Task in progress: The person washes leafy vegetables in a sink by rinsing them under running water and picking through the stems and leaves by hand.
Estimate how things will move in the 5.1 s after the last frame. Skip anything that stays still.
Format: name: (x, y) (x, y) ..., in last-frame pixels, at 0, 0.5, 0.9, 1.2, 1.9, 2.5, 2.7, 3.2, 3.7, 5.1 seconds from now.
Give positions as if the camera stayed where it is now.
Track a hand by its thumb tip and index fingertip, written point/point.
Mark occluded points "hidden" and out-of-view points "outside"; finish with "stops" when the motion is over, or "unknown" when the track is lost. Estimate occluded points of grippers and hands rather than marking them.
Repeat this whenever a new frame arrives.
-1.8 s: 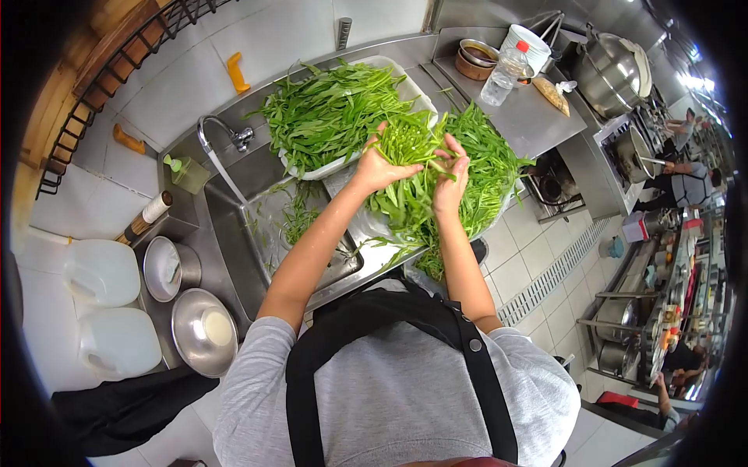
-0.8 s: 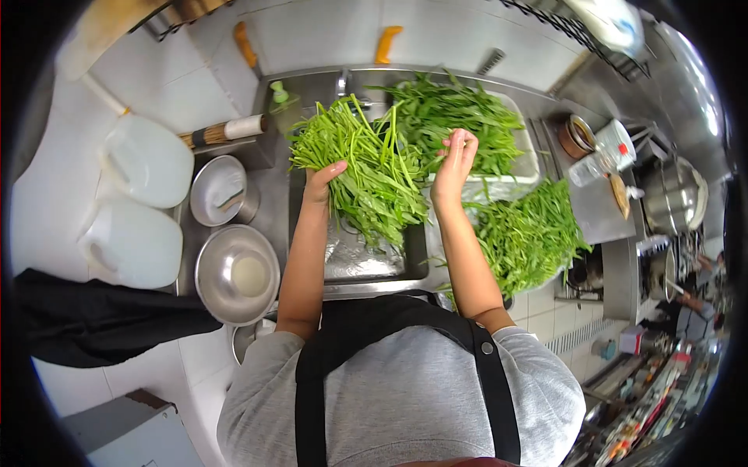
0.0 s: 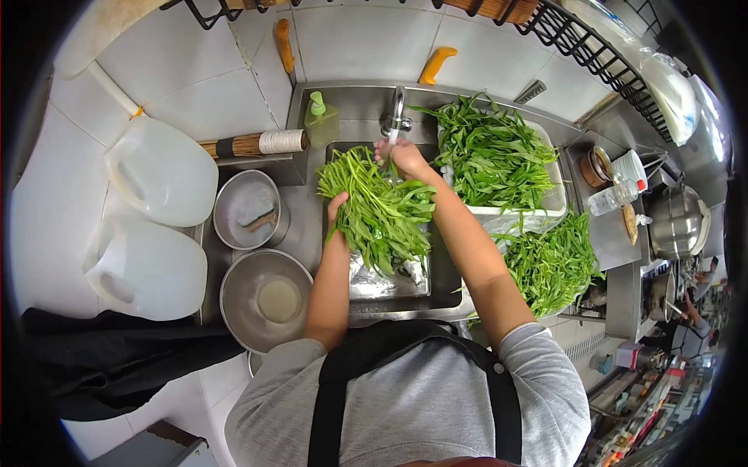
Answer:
large bunch of leafy greens: (374, 204) (380, 201) (361, 204) (357, 202) (373, 197) (383, 202) (385, 200) (368, 204) (366, 204) (377, 194)
small handful of green stalks: hidden hidden hidden hidden (409, 152) (404, 167) (406, 165) (420, 173) (442, 187) (413, 193)
left hand: (343, 194)/(362, 182) (360, 186)/(380, 173) (349, 257)/(349, 243) (350, 252)/(348, 235) (343, 178)/(356, 169) (361, 185)/(377, 170) (362, 184)/(377, 171) (330, 188)/(348, 176) (332, 189)/(351, 173) (342, 172)/(364, 161)
right hand: (382, 145)/(377, 147) (383, 161)/(385, 171) (396, 152)/(391, 149) (420, 136)/(417, 131) (420, 126)/(423, 129) (384, 149)/(388, 152) (384, 142)/(390, 145) (405, 141)/(402, 143) (430, 144)/(431, 147) (390, 163)/(385, 157)

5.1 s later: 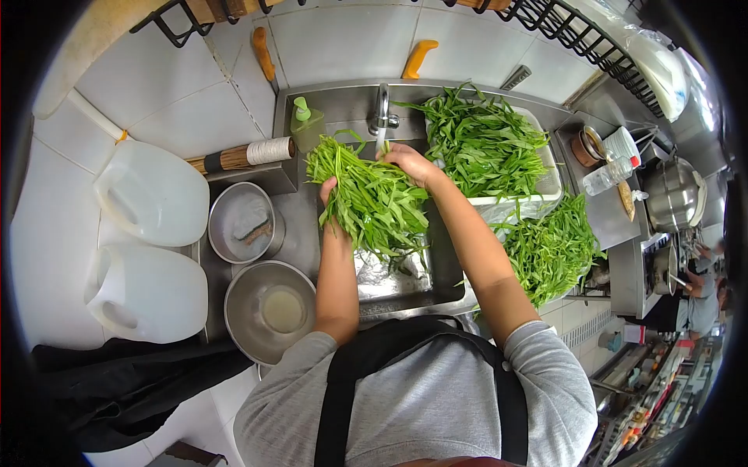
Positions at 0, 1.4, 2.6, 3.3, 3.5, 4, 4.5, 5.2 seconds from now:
large bunch of leafy greens: (369, 195) (370, 218) (387, 200) (378, 207) (369, 212) (363, 209) (348, 215) (381, 204)
small handful of green stalks: (406, 190) (516, 128) hidden hidden hidden hidden hidden hidden
small handful of green stalks: hidden hidden hidden (394, 170) (400, 172) (389, 174) (431, 160) (425, 210)
left hand: (332, 177)/(353, 162) (339, 200)/(355, 166) (366, 172)/(378, 166) (346, 186)/(363, 173) (331, 189)/(345, 175) (324, 188)/(339, 172) (312, 196)/(323, 174) (348, 170)/(376, 163)
right hand: (380, 162)/(374, 157) (545, 111)/(551, 122) (376, 163)/(382, 162) (372, 153)/(371, 154) (376, 147)/(375, 144) (373, 156)/(363, 147) (436, 110)/(432, 104) (375, 179)/(372, 172)

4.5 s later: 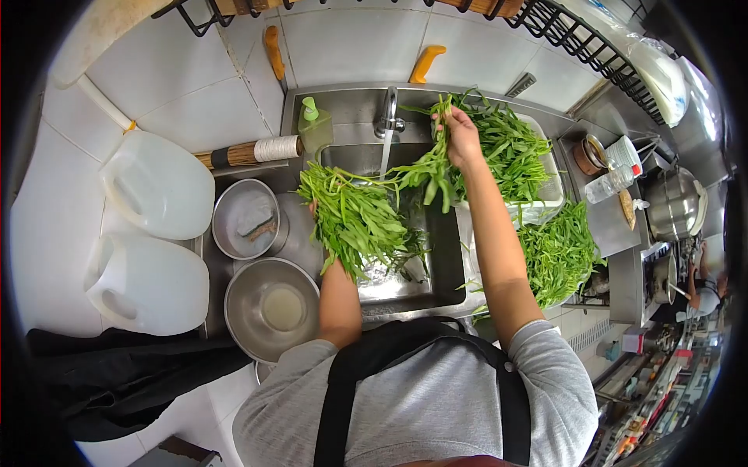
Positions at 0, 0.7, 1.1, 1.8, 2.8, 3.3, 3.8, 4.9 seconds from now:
large bunch of leafy greens: (353, 215) (385, 205) stops
small handful of green stalks: (436, 163) (429, 211) (432, 190) (418, 214) (429, 209) (420, 213) (420, 191) (410, 199)
left hand: (318, 195)/(329, 173) (354, 170)/(383, 164) (358, 171)/(377, 166) (361, 168)/(372, 165) (359, 170)/(375, 164) (361, 166)/(365, 163) (356, 166)/(368, 168) (349, 171)/(366, 165)
right hand: (442, 114)/(439, 108) (381, 179)/(379, 173) (403, 146)/(402, 145) (384, 170)/(385, 166) (392, 168)/(392, 164) (387, 174)/(389, 168) (409, 142)/(406, 145) (362, 158)/(367, 159)

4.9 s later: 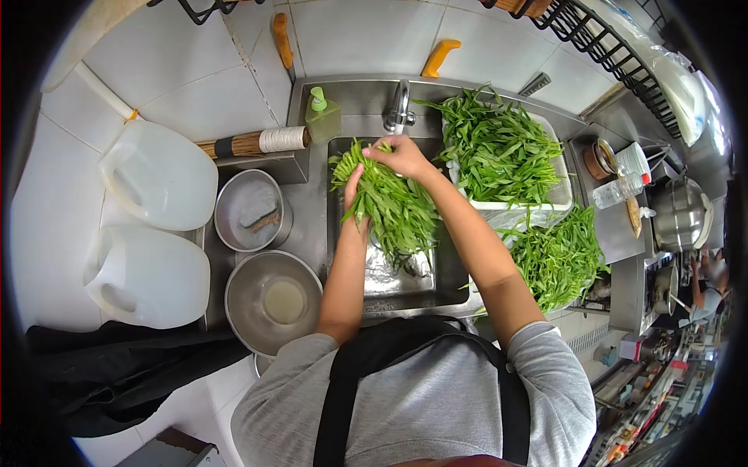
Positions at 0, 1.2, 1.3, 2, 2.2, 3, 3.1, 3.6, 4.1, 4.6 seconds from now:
large bunch of leafy greens: (388, 201) (373, 202) (371, 203) (383, 199) (385, 198) (371, 211) (375, 213) (391, 237) (383, 241) (378, 218)
small handful of green stalks: (418, 196) (429, 148) (446, 153) (414, 190) (413, 193) (472, 142) (521, 124) (506, 148) hidden hidden
left hand: (357, 165)/(374, 159) (332, 175)/(347, 167) (331, 175)/(347, 168) (358, 172)/(369, 170) (367, 168)/(375, 168) (327, 181)/(353, 169) (331, 184)/(359, 173) (354, 213)/(372, 203) (345, 220)/(361, 210) (350, 194)/(365, 189)
right hand: (370, 152)/(376, 154) (453, 105)/(451, 108) (474, 97)/(466, 101) (386, 149)/(388, 151) (376, 155)/(382, 154) (522, 107)/(506, 112) (575, 109)/(560, 107) (528, 144)/(540, 132) (534, 137)/(548, 141) (411, 150)/(409, 148)

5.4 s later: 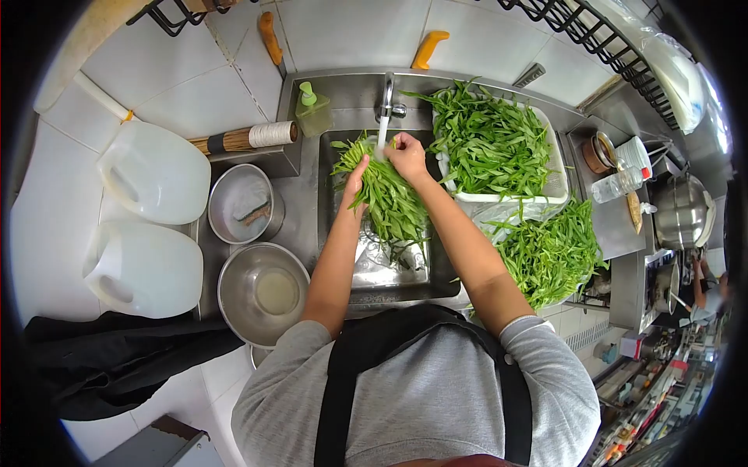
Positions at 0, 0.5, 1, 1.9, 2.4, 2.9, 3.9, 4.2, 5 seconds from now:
large bunch of leafy greens: (383, 193) (376, 187) (368, 191) (378, 189) (376, 190) (387, 194) (378, 200) (387, 195) (383, 192)
small handful of green stalks: hidden (396, 144) (408, 166) (407, 166) (407, 166) (412, 163) (423, 158) (402, 175) (406, 173)
left hand: (364, 155)/(379, 155) (349, 161)/(364, 159) (336, 165)/(355, 164) (348, 160)/(366, 160) (346, 159)/(367, 160) (369, 163)/(380, 162) (366, 169)/(378, 171) (387, 169)/(383, 158) (368, 152)/(370, 151)
right hand: (383, 148)/(390, 148) (392, 133)/(394, 138) (390, 133)/(391, 135) (381, 153)/(388, 148) (401, 134)/(399, 135) (374, 150)/(383, 140) (401, 123)/(408, 126) (377, 154)/(385, 149) (381, 156)/(384, 151)

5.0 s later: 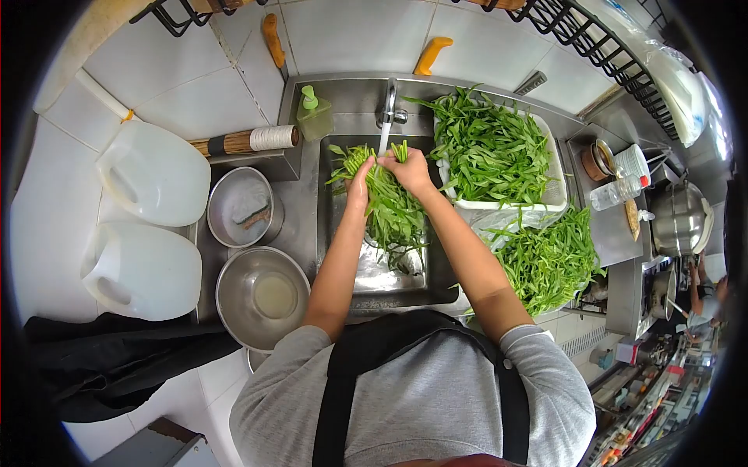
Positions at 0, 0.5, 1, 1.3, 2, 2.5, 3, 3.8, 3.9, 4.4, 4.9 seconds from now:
large bunch of leafy greens: (383, 198) (382, 195) (385, 194) (378, 194) (383, 195) (377, 195) (363, 210) (381, 192) stops
small handful of green stalks: (407, 180) (415, 166) (409, 177) (423, 176) (405, 182) (404, 171) (404, 166) (405, 182) (407, 182) (411, 179) (416, 193)
left hand: (369, 158)/(371, 157) (362, 157)/(361, 156) (366, 156)/(376, 156) (362, 160)/(372, 161) (368, 163)/(376, 159) (352, 163)/(366, 164) (331, 183)/(343, 181) (366, 157)/(361, 154) stops
right hand: (382, 162)/(385, 157) (412, 136)/(408, 130) (384, 149)/(390, 147) (398, 139)/(407, 139) (380, 156)/(384, 155) (387, 138)/(390, 138) (398, 125)/(396, 130) (376, 154)/(381, 154) (380, 153)/(382, 156) (387, 149)/(388, 149) (386, 168)/(384, 162)

